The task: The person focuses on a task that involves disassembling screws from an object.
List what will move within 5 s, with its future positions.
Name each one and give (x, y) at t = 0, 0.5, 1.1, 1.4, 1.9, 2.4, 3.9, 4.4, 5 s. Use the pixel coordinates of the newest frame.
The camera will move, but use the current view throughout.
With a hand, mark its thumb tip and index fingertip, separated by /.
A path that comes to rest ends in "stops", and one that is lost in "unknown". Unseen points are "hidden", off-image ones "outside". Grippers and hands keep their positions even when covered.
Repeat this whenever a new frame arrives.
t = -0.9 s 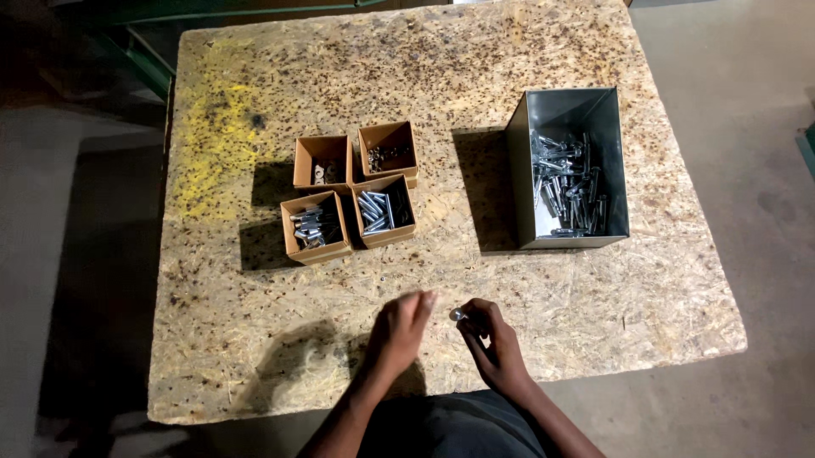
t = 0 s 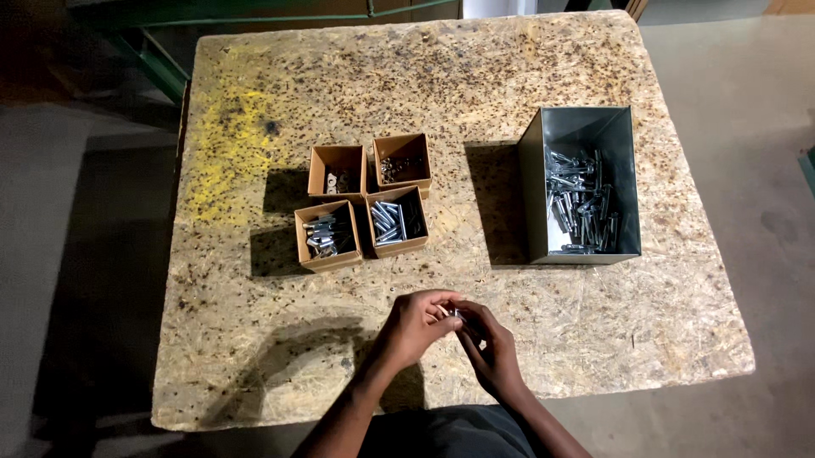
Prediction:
small metal washer: (451, 314) (349, 172) hidden hidden hidden hidden hidden hidden hidden
silver anchor sleeve: (461, 319) (461, 308) (451, 324) (342, 233) hidden hidden hidden hidden hidden
silver threaded bolt: (460, 318) (460, 307) (456, 329) (453, 327) (468, 332) (388, 222) hidden hidden hidden
assembled sleeve anchor with nut: hidden hidden hidden hidden hidden hidden (536, 296) (518, 311) (490, 307)
left hand: (458, 324)/(459, 294) (364, 180)/(335, 143) (435, 312)/(438, 310) (322, 229)/(320, 224) (466, 326)/(465, 324) (394, 226)/(387, 218) (520, 289)/(528, 282) (519, 310)/(516, 300) (486, 300)/(479, 301)
right hand: (455, 329)/(453, 306) (462, 318)/(462, 295) (449, 333)/(457, 305) (450, 340)/(455, 306) (474, 341)/(474, 302) (493, 337)/(490, 315) (554, 311)/(548, 308) (521, 321)/(504, 318) (500, 315)/(484, 311)

